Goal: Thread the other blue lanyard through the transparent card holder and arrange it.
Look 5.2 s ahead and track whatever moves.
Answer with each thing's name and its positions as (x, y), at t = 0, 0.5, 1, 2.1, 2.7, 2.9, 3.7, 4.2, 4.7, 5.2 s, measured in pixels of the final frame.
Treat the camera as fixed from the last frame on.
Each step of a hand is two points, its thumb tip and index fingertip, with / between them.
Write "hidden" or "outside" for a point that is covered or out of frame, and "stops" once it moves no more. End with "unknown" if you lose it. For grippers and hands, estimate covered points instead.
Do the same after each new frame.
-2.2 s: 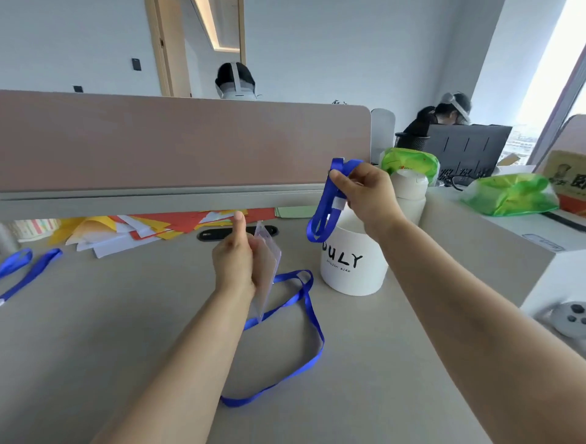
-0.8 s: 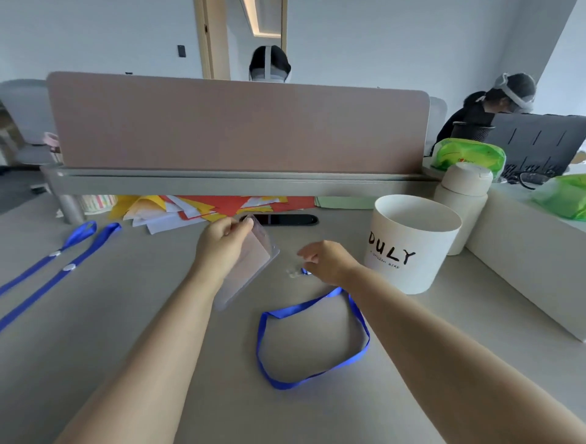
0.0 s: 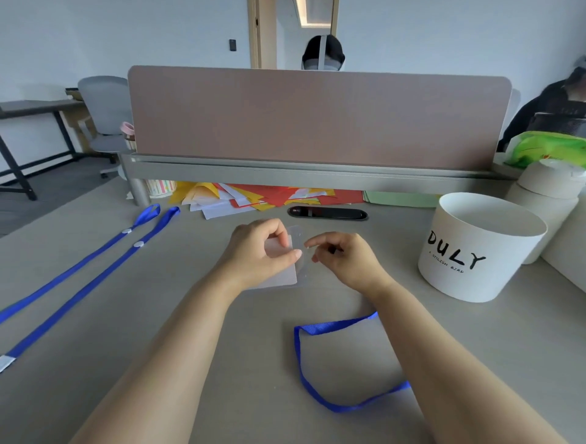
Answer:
blue lanyard: (334, 327) (334, 334) (340, 329) (352, 333) (352, 332) (353, 332) (353, 332) (348, 332) (337, 315) (353, 312)
transparent card holder: (279, 270) (281, 256) (280, 272) (271, 286) (277, 283) (277, 286) (262, 297) (191, 359) (230, 419) (230, 419)
left hand: (300, 249)/(284, 247) (311, 267)/(292, 247) (305, 255)/(290, 249) (303, 253)/(305, 251) (305, 252)/(306, 254) (302, 247)/(304, 249) (301, 260)/(296, 264) (267, 294)/(269, 294) (252, 263)/(242, 290) (271, 249)/(280, 269)
right hand: (320, 249)/(305, 246) (308, 253)/(303, 251) (312, 256)/(307, 242) (310, 253)/(324, 233) (311, 251)/(324, 241) (311, 248)/(324, 241) (305, 252)/(310, 257) (291, 253)/(303, 270) (288, 275)/(293, 282) (311, 250)/(340, 278)

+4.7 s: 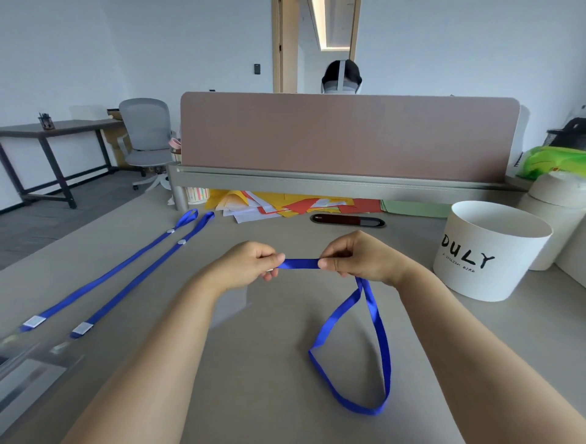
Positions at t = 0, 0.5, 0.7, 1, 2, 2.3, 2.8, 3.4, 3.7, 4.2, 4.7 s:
blue lanyard: (359, 291) (370, 283) (375, 285) (372, 259) (393, 272) (398, 279) (390, 295) (382, 280) (380, 277) (387, 289) (427, 289)
left hand: (285, 254)/(277, 275) (301, 242)/(308, 261) (344, 237)/(351, 265) (346, 242)/(340, 264) (357, 253)/(357, 269) (358, 250)/(354, 271) (364, 253)/(359, 271) (341, 248)/(331, 266) (335, 251)/(323, 269) (370, 263)/(368, 249) (423, 279)/(422, 293)
right hand: (316, 263)/(320, 269) (337, 241)/(361, 265) (344, 242)/(360, 269) (376, 252)/(385, 272) (416, 286)/(418, 282) (417, 265)/(415, 288) (394, 295)/(392, 290) (397, 282)/(392, 293) (409, 283)/(409, 289) (416, 284)/(420, 287) (433, 290)/(439, 285)

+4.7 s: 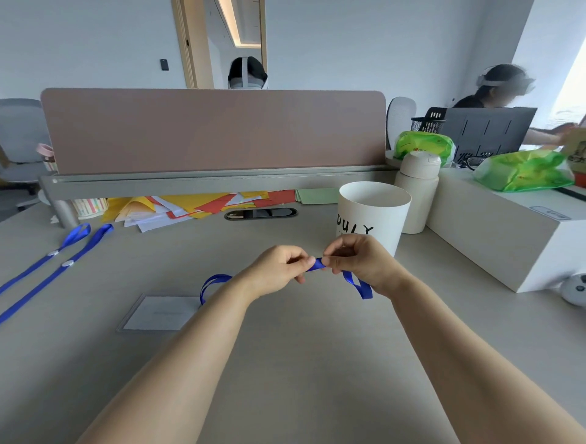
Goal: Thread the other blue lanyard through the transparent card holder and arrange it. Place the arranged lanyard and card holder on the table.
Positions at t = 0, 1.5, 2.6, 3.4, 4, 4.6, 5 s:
blue lanyard: (317, 265) (86, 331) (51, 324) (79, 314) (55, 333) (94, 296) (101, 296)
transparent card holder: (162, 313) outside outside outside outside outside outside
left hand: (313, 255)/(314, 269) outside outside outside outside (81, 307)/(78, 301) (85, 307)/(91, 299)
right hand: (322, 264)/(324, 259) (138, 266)/(119, 267) (133, 288)/(118, 278) (73, 339)/(60, 336) (73, 316)/(64, 320) (117, 278)/(112, 283) (118, 280)/(105, 284)

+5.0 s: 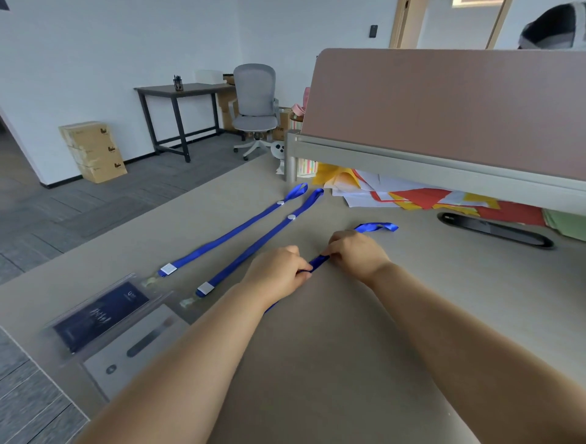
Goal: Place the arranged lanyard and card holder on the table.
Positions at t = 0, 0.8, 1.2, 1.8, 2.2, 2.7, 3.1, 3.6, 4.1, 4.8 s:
blue lanyard: (319, 262) (313, 250) (293, 272) (301, 261) (301, 262) (301, 261) (301, 263) (302, 261) (300, 264) (300, 268)
left hand: (310, 269)/(312, 262) (307, 264)/(306, 252) (303, 245)/(310, 249) (314, 232)/(315, 239) (319, 229)/(323, 220) (318, 229)/(329, 217) (318, 229)/(331, 219) (318, 229)/(334, 213) (319, 232)/(326, 214) (320, 231)/(326, 214)
right hand: (334, 252)/(320, 250) (332, 242)/(319, 232) (330, 230)/(323, 224) (348, 209)/(336, 197) (339, 201)/(344, 193) (351, 183)/(348, 183) (346, 202)/(338, 198) (348, 185)/(343, 181) (346, 190)/(337, 182) (334, 197)/(332, 187)

